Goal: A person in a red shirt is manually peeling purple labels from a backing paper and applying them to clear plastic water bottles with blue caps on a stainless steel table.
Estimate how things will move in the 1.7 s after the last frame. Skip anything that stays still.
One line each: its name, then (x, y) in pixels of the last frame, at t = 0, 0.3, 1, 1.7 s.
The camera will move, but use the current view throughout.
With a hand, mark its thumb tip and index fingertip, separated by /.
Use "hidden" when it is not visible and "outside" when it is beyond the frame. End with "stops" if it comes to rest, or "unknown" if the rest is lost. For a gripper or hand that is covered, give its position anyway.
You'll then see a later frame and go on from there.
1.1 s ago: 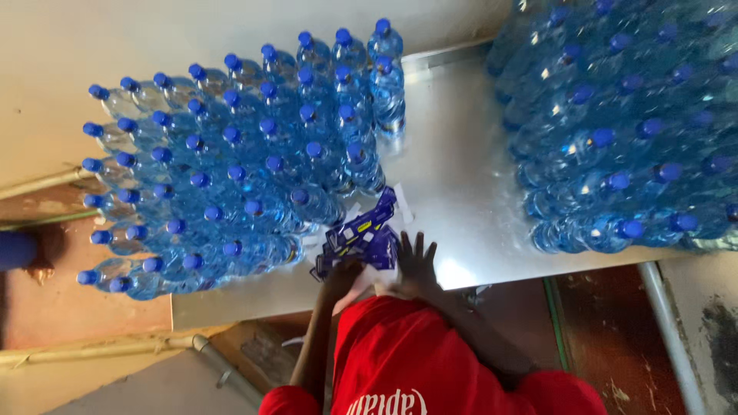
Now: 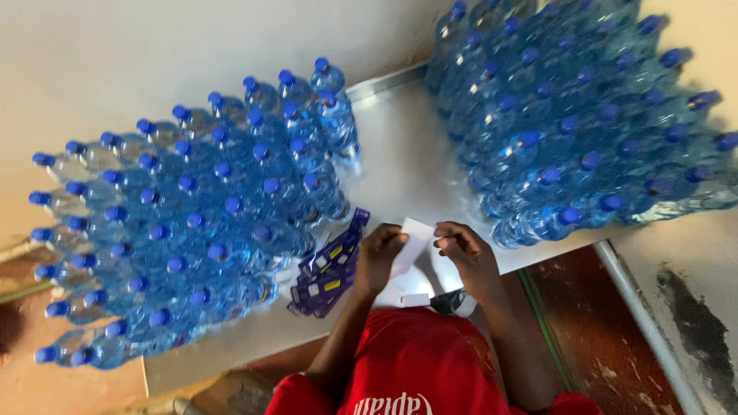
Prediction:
white backing paper strip: (409, 246) (438, 246) (436, 247) (418, 192)
left hand: (408, 242)/(406, 241) (445, 224)/(449, 220) (441, 211)/(443, 215) (405, 203)/(404, 206)
right hand: (446, 244)/(443, 231) (461, 236)/(455, 229) (455, 239)/(452, 243) (435, 250)/(437, 237)

